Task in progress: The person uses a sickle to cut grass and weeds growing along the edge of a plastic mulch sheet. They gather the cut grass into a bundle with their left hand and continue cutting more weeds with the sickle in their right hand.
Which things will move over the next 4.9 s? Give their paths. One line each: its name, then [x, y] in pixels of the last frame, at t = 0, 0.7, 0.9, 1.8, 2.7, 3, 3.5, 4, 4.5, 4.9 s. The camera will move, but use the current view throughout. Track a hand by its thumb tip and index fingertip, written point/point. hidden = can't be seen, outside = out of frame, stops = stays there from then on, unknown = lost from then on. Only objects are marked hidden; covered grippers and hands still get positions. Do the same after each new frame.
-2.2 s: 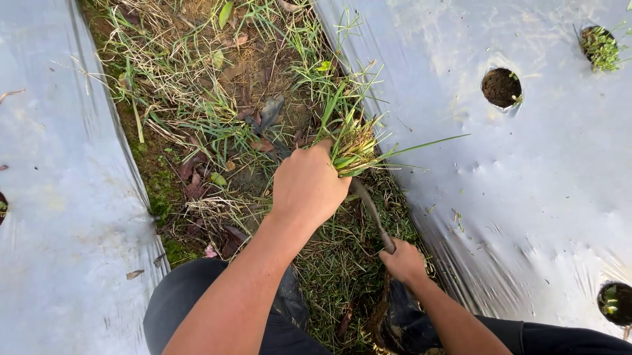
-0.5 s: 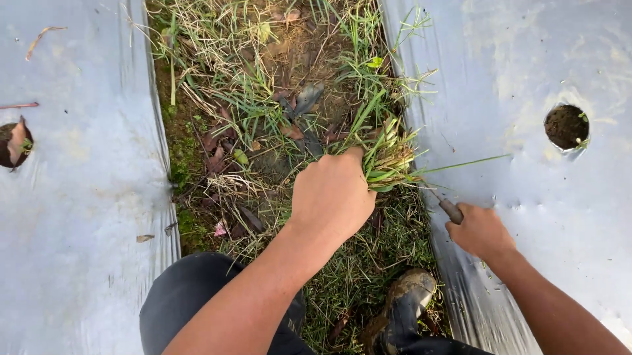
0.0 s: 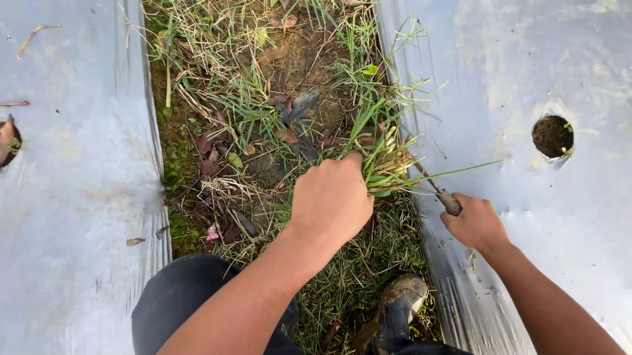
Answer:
curved sickle with wooden handle: [426, 175] [429, 212] [398, 229] [378, 224] hidden hidden [354, 237] [390, 274] [428, 281] [441, 251]
bundle of cut grass: [383, 167] [380, 172] [386, 170] [383, 168] [367, 170] [368, 167] [374, 161] [384, 162] [389, 169] [373, 176]
left hand: [365, 194]/[351, 172] [362, 198]/[348, 173] [369, 196]/[354, 172] [366, 196]/[351, 171] [360, 194]/[343, 178] [357, 192]/[340, 175] [370, 182]/[351, 182] [380, 191]/[359, 184] [388, 196]/[361, 177] [371, 204]/[345, 180]
right hand: [450, 219]/[453, 219] [450, 256]/[455, 247] [429, 271]/[433, 264] [379, 267]/[387, 251] [319, 249]/[323, 245] [319, 247]/[322, 242] [383, 285]/[380, 270] [449, 318]/[443, 308] [462, 344]/[457, 340] [473, 309]/[474, 307]

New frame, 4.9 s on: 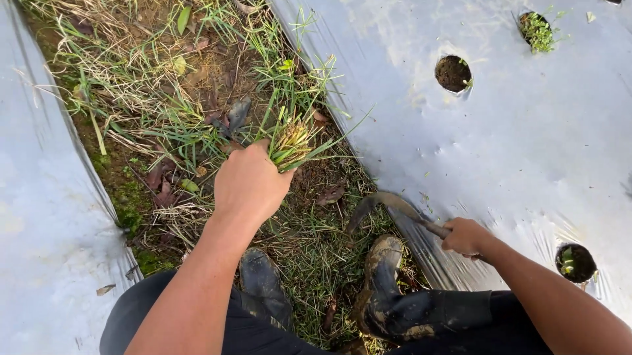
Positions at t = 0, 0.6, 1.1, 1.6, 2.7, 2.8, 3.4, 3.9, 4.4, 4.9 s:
curved sickle with wooden handle: [403, 205] [440, 168] [360, 240] [367, 263] [377, 260] [366, 267] [372, 263] [379, 267] [361, 233] [376, 254]
bundle of cut grass: [289, 146] [309, 154] [333, 174] [337, 204] [326, 209] [325, 205] [333, 203] [351, 215] [344, 214] [330, 204]
left hand: [293, 170]/[269, 158] [318, 182]/[306, 187] [312, 200]/[316, 210] [307, 239]/[311, 235] [326, 228]/[318, 227] [324, 229]/[318, 226] [316, 234]/[333, 240] [336, 241]/[359, 221] [341, 238]/[321, 220] [334, 227]/[329, 219]
right hand: [444, 246]/[446, 244] [455, 222]/[473, 223] [405, 234]/[412, 247] [417, 232]/[428, 243] [411, 238]/[425, 252] [408, 242]/[426, 254] [406, 244]/[420, 257] [416, 243]/[414, 257] [400, 247]/[397, 236] [398, 245]/[420, 258]

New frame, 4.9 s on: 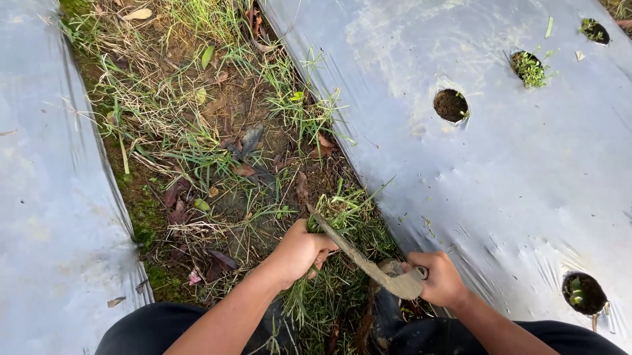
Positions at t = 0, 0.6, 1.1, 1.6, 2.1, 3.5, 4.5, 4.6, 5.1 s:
curved sickle with wooden handle: [377, 275] [372, 265] [380, 253] [364, 266] [389, 249] [384, 224] [364, 256] [364, 255] [355, 257]
bundle of cut grass: [331, 222] [336, 234] [327, 223] [323, 212] [320, 214] [360, 274] [323, 214] [322, 213] [323, 208]
left hand: [335, 244]/[330, 237] [346, 261]/[332, 241] [327, 240]/[319, 243] [325, 219]/[305, 230] [314, 230]/[309, 221] [370, 296]/[347, 299] [298, 212]/[305, 216] [295, 213]/[303, 215] [298, 211]/[301, 206]
right hand: [399, 267]/[421, 280] [414, 271]/[405, 274] [408, 272]/[404, 284] [415, 292]/[417, 288] [401, 275]/[414, 288] [407, 247]/[422, 257] [383, 282]/[397, 297] [383, 281]/[393, 297] [391, 287]/[405, 296]

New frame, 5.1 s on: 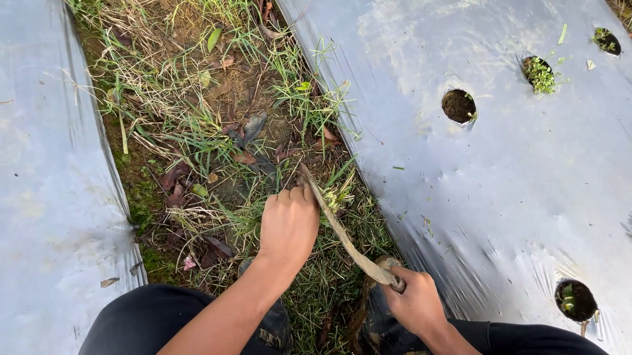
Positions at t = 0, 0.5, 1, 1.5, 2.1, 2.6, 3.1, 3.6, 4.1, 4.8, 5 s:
curved sickle with wooden handle: [354, 252] [375, 242] [368, 245] [362, 250] [369, 254] [374, 272] [428, 222] [447, 195] [408, 178] [375, 182] [374, 185]
bundle of cut grass: [326, 201] [336, 196] [331, 198] [326, 198] [335, 212] [297, 181] [340, 199] [313, 176] [306, 174] [318, 181] [325, 181]
left hand: [301, 202]/[304, 198] [316, 184]/[320, 191] [319, 181]/[316, 193] [315, 179]/[311, 188] [329, 193]/[324, 202] [283, 176]/[283, 181] [342, 215]/[332, 200] [348, 169]/[337, 187] [344, 166]/[336, 193] [346, 169]/[326, 184] [354, 172]/[333, 181]
right hand: [388, 284]/[402, 294] [372, 287]/[393, 305] [369, 287]/[382, 308] [365, 297]/[383, 316] [367, 305]/[389, 322] [373, 328]/[382, 339] [407, 274]/[417, 290] [383, 241]/[382, 241] [352, 205]/[344, 195] [348, 226]/[352, 242] [346, 229]/[351, 245]

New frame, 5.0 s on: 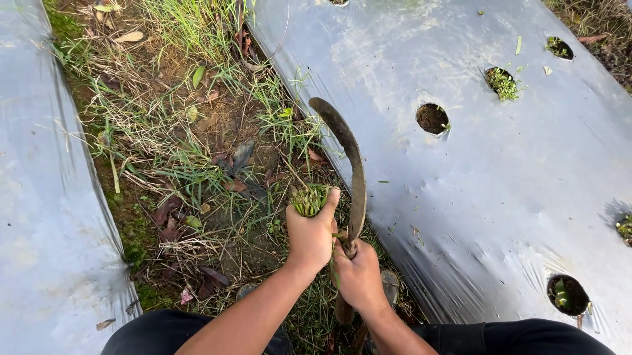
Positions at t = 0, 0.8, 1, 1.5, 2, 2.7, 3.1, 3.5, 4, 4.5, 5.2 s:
curved sickle with wooden handle: [357, 202] [363, 192] [369, 208] [478, 233] [319, 233] [328, 231] [322, 231] [313, 230] [313, 248] [315, 234] [309, 218]
bundle of cut grass: [309, 203] [286, 189] [287, 187] [267, 183] [292, 195] [297, 209] [295, 209] [290, 211] [285, 205] [288, 213] [261, 197]
left hand: [335, 192]/[318, 202] [313, 173]/[300, 196] [311, 170]/[306, 176] [268, 153]/[292, 184] [243, 168]/[276, 180] [251, 175]/[282, 194] [252, 168]/[286, 197] [251, 167]/[282, 198] [249, 165]/[287, 178] [293, 180]/[301, 200] [276, 175]/[278, 186]
right hand: [334, 247]/[341, 263] [323, 227]/[322, 241] [345, 247]/[346, 248] [435, 261]/[451, 295] [323, 267]/[326, 281] [331, 275]/[321, 241] [331, 274]/[330, 264] [322, 266]/[332, 209] [328, 295]/[332, 263] [338, 285]/[335, 229] [313, 258]/[317, 221]

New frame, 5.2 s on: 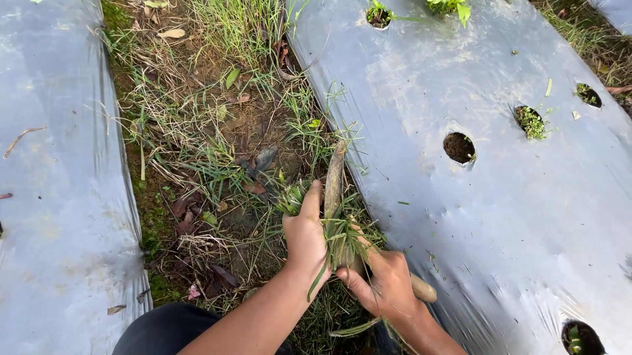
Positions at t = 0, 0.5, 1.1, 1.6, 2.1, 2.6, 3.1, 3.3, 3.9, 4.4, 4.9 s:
curved sickle with wooden handle: [341, 232] [362, 227] [387, 224] [405, 240] [418, 263] [413, 271] [394, 275] [442, 285] [370, 281] [369, 271] [376, 270]
bundle of cut grass: [296, 205] [318, 216] [331, 220] [329, 206] [319, 201] [311, 194] [307, 192] [306, 195] [311, 198] [329, 211] [335, 213]
left hand: [316, 186]/[313, 196] [348, 200]/[338, 196] [360, 205]/[360, 206] [351, 199]/[347, 210] [338, 201]/[331, 193] [332, 185]/[328, 193] [328, 190]/[321, 192] [327, 190]/[321, 192] [331, 190]/[323, 204] [354, 209]/[348, 220] [363, 211]/[351, 221]
right hand: [342, 273]/[347, 236] [371, 257]/[390, 273] [401, 252]/[374, 225] [397, 254]/[403, 219] [409, 279]/[396, 261] [403, 292]/[408, 259] [384, 293]/[375, 312] [403, 302]/[391, 322] [367, 314]/[364, 326] [370, 295]/[369, 302] [373, 293]/[371, 298]

